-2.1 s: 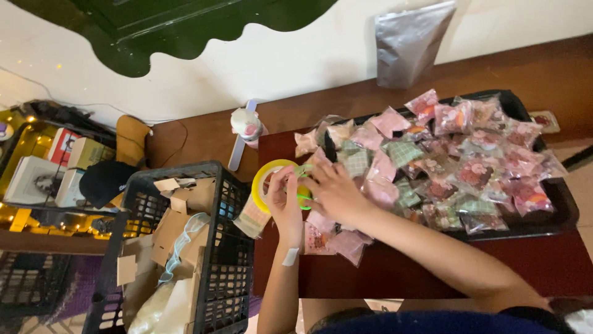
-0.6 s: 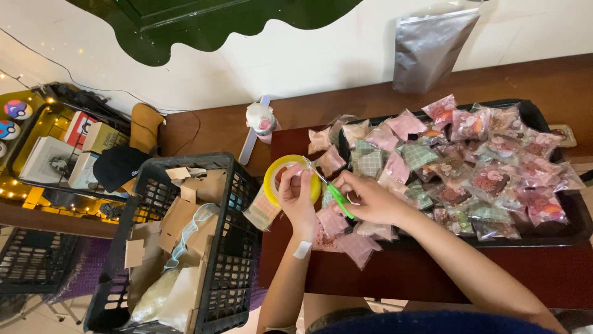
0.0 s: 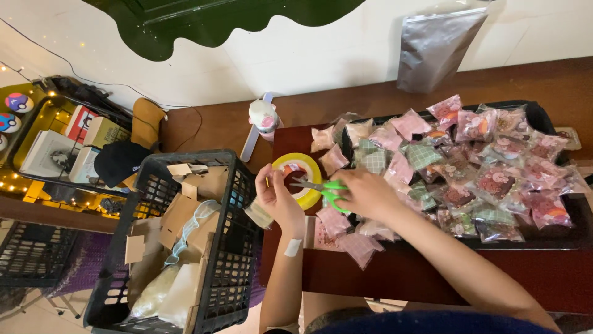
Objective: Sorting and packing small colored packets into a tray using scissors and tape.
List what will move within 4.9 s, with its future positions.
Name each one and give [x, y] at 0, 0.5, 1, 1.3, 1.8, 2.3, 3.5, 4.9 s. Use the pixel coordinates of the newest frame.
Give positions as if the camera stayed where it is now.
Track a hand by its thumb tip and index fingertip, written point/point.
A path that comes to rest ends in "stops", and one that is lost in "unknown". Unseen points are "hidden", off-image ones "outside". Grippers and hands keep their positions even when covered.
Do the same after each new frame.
green-handled scissors: [322, 188] [343, 186] stops
pink packet: [416, 197] [416, 197] [416, 197] [427, 209] [415, 174] [407, 182] [392, 188] [363, 192]
left hand: [276, 174]/[270, 166] [285, 173]/[279, 165] [314, 170]/[313, 165] [320, 171]/[320, 165] [339, 181]/[341, 171] [356, 192]/[362, 185] [373, 196]/[365, 183] [356, 185]/[354, 176]
right hand: [337, 203]/[338, 185] [345, 194]/[337, 170] [412, 214]/[411, 185] [413, 214]/[413, 184] [421, 178]/[416, 167] [408, 191]/[407, 170] [393, 201]/[394, 181] [398, 198]/[407, 181]

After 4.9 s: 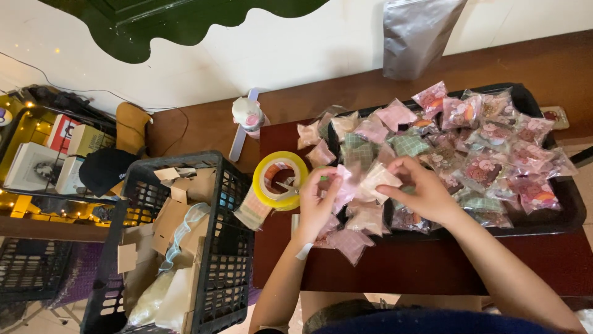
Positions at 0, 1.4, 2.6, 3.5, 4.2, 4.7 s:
beige packet: [377, 182] [388, 209] stops
pink packet: [386, 156] [390, 159] [368, 178] [360, 181] [357, 190] [357, 190]
pink packet: [371, 129] [371, 129] [371, 129] [371, 129] [374, 129] [361, 141]
left hand: [340, 180]/[337, 171] [355, 188]/[353, 176] [355, 190]/[353, 183] [348, 191]/[345, 188] [345, 182]/[343, 174] [342, 179]/[336, 165]
right hand: [382, 190]/[391, 172] [391, 176]/[401, 151] [370, 196]/[379, 160] [378, 191]/[382, 166] [383, 145]/[378, 123] [374, 148]/[367, 143]

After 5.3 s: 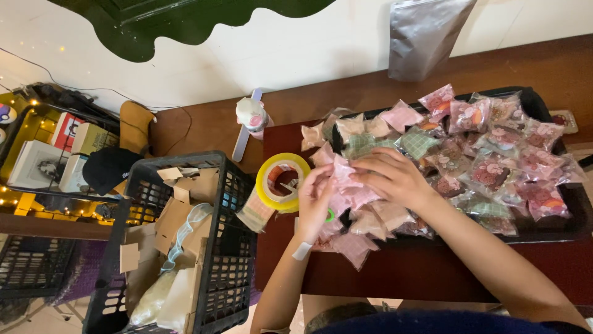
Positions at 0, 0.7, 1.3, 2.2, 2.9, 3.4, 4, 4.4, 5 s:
pink packet: [346, 173] [349, 181] [352, 181] [359, 174] [379, 180] [393, 171] stops
pink packet: [401, 116] [401, 116] [401, 116] [407, 150] [390, 167] [331, 160] stops
green checked packet: [417, 143] [417, 143] [417, 143] [417, 143] [417, 143] [412, 146] [414, 130] [396, 136] [393, 134]
left hand: [335, 182]/[333, 166] [337, 182]/[336, 173] [342, 184]/[337, 172] [347, 173]/[343, 161] [360, 179]/[363, 166] [327, 173]/[320, 157] [327, 165]/[318, 141] [329, 169]/[324, 144] [327, 168]/[331, 150]
right hand: [360, 180]/[356, 176] [388, 169]/[389, 139] [407, 130]/[420, 102] [413, 167]/[420, 136] [397, 183]/[399, 153] [421, 147]/[422, 124] [410, 146]/[415, 121] [402, 150]/[403, 132] [422, 166]/[417, 163]

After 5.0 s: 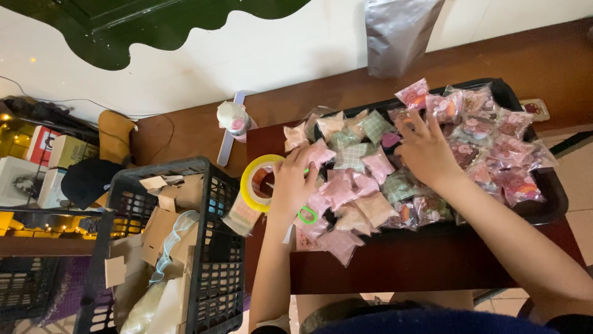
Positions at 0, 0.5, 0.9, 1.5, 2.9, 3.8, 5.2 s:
pink packet: [338, 189] [338, 189] hidden hidden [356, 186] [357, 188] [343, 199]
pink packet: [378, 165] [383, 158] [348, 169] [351, 183] hidden hidden [382, 165]
left hand: [313, 165]/[315, 147] [335, 176]/[332, 153] [350, 182]/[333, 153] [365, 198]/[347, 163] [338, 178]/[349, 174] [341, 183]/[342, 180] [333, 181]/[335, 175]
right hand: [405, 159]/[401, 155] [393, 160]/[379, 152] [375, 167]/[356, 155] [355, 191]/[358, 185] [374, 175]/[369, 173] [381, 171]/[371, 172] [273, 157]/[277, 155]

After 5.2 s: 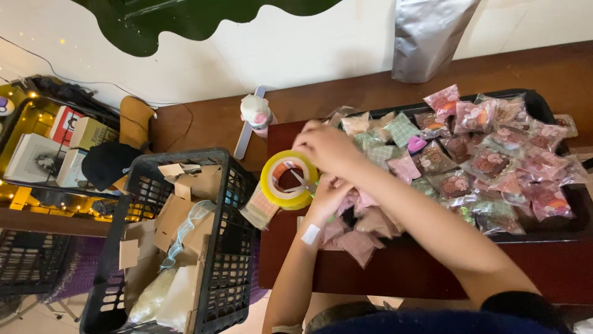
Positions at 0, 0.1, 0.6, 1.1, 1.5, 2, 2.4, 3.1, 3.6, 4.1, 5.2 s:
pink packet: [365, 198] [373, 192] [375, 188] [369, 186] [368, 187] [369, 188] [369, 183] [368, 185] [420, 127] [377, 163] [386, 145]
left hand: [353, 180]/[355, 174] [359, 179]/[362, 178] [356, 176]/[357, 175] [355, 174]/[354, 171] [356, 175]/[355, 172] [358, 178]/[358, 175] [349, 176]/[352, 172] [356, 177]/[356, 172] [355, 173]/[356, 165] [357, 173]/[353, 159] [279, 215]/[268, 212]
right hand: [297, 152]/[300, 150] [317, 145]/[315, 142] [386, 176]/[377, 168] [370, 188]/[365, 153] [374, 181]/[379, 160] [375, 183]/[383, 170] [370, 184]/[367, 169] [377, 190]/[366, 168] [432, 129]/[437, 113] [391, 161]/[383, 147] [319, 208]/[306, 191]

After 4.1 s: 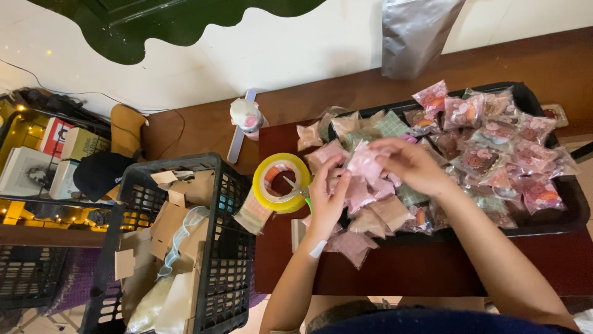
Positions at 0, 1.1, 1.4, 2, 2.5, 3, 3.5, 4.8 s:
green-handled scissors: [303, 191] [303, 191] [303, 191] [303, 191] [303, 191] [303, 191] hidden [288, 191]
pink packet: [366, 162] [375, 143] stops
left hand: [347, 174]/[342, 159] [272, 218]/[261, 216] [277, 216]/[272, 218] [275, 213]/[270, 215] [288, 222]/[287, 220] [293, 230]/[289, 224] [308, 237]/[305, 228] [298, 244]/[294, 244]
right hand: [380, 160]/[372, 146] [310, 209]/[297, 193] [290, 214]/[276, 194] [288, 209]/[280, 194] [286, 207]/[279, 191] [304, 192]/[271, 177] [300, 195]/[271, 176] [314, 175]/[294, 171]

